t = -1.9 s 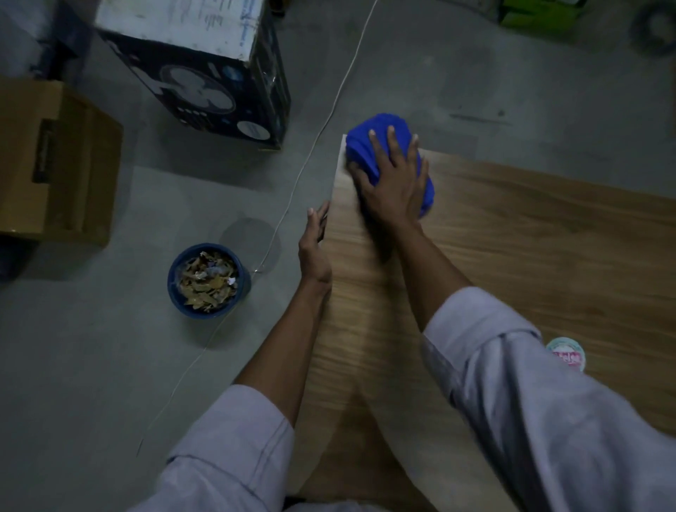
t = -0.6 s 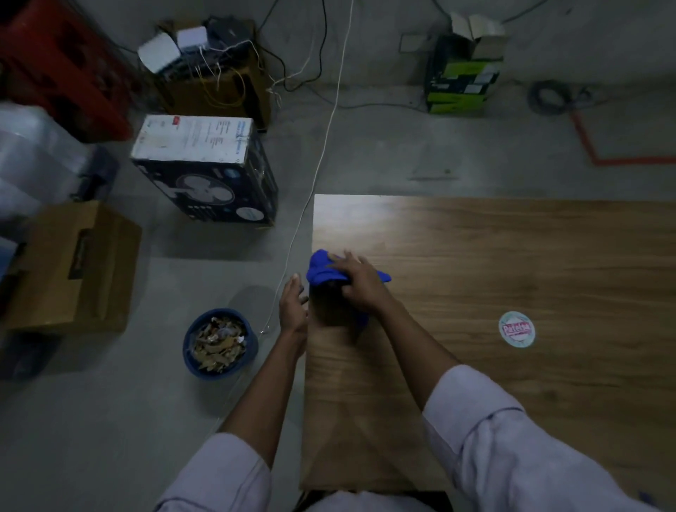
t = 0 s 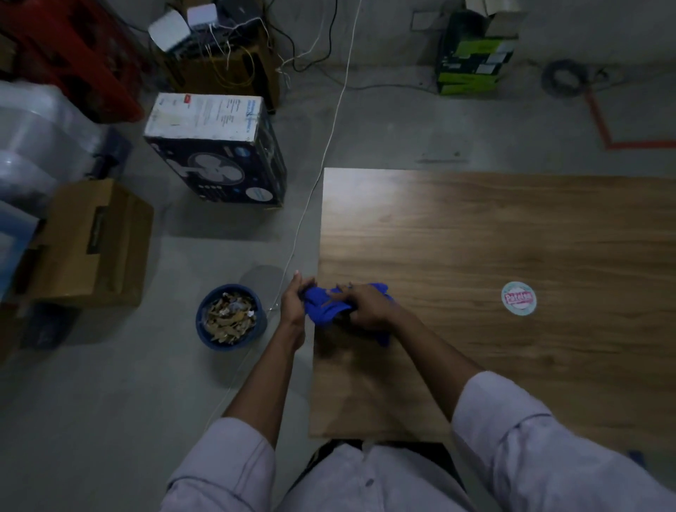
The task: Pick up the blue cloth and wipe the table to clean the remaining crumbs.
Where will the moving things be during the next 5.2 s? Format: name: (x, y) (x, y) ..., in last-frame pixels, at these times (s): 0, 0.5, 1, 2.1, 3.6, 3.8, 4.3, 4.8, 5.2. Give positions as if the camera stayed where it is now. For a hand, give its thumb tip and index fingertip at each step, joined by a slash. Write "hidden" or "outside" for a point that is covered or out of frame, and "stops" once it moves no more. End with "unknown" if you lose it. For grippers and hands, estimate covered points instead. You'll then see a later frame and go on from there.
blue cloth: (341, 304) (340, 318) (349, 412) (328, 385) (331, 315) (330, 370) (311, 449) (393, 421) (461, 420)
left hand: (301, 274)/(320, 284) (288, 312)/(305, 315) (305, 424)/(310, 391) (318, 383)/(334, 383) (313, 348)/(325, 314) (307, 411)/(324, 373) (291, 460)/(290, 428) (314, 430)/(319, 418) (426, 446)/(417, 406)
right hand: (348, 313)/(329, 291) (346, 342)/(317, 314) (348, 434)/(319, 416) (336, 428)/(328, 427) (376, 337)/(359, 321) (383, 375)/(362, 359) (374, 444)/(359, 423) (329, 440)/(334, 395) (403, 451)/(407, 404)

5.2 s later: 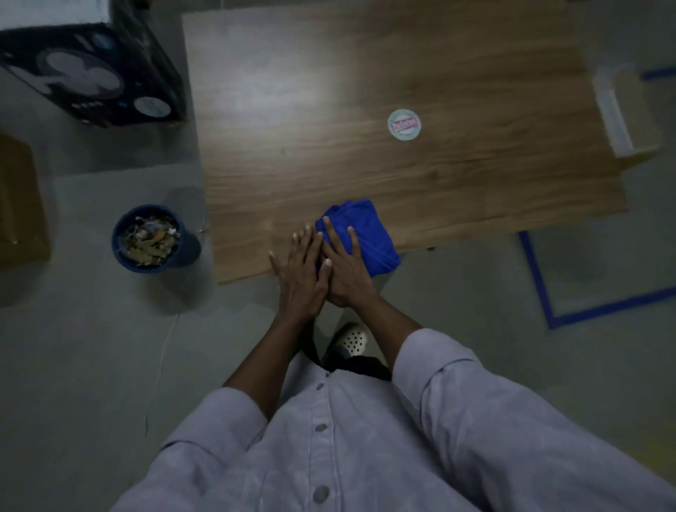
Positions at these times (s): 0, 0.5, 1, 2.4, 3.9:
blue cloth: (358, 238) (411, 227) (523, 211) (235, 13) outside
left hand: (325, 259)/(316, 233) (380, 250)/(370, 224) (486, 231)/(469, 205) (234, 66)/(212, 52) (449, 11)/outside
right hand: (311, 276)/(308, 235) (378, 243)/(385, 214) (497, 212)/(510, 189) (216, 27)/(210, 1) outside

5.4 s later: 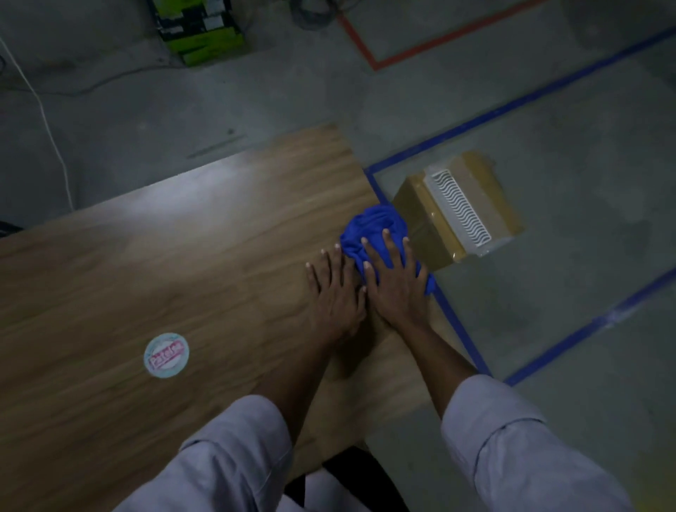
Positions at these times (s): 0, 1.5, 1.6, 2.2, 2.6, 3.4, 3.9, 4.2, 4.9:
blue cloth: (380, 242) (380, 276) (234, 333) (219, 281) (410, 284) (426, 386) (523, 300) (526, 261) (509, 199)
left hand: (362, 289)/(346, 261) (273, 368)/(267, 348) (224, 397)/(207, 379) (221, 385)/(193, 363) (321, 349)/(299, 319) (447, 378)/(453, 369) (509, 265)/(550, 270) (555, 258)/(545, 254) (509, 190)/(496, 177)
right hand: (370, 267)/(375, 237) (374, 304)/(371, 270) (250, 370)/(225, 344) (213, 315)/(197, 286) (402, 315)/(396, 282) (420, 401)/(410, 364) (518, 289)/(536, 258) (533, 271)/(557, 238) (520, 214)/(525, 202)

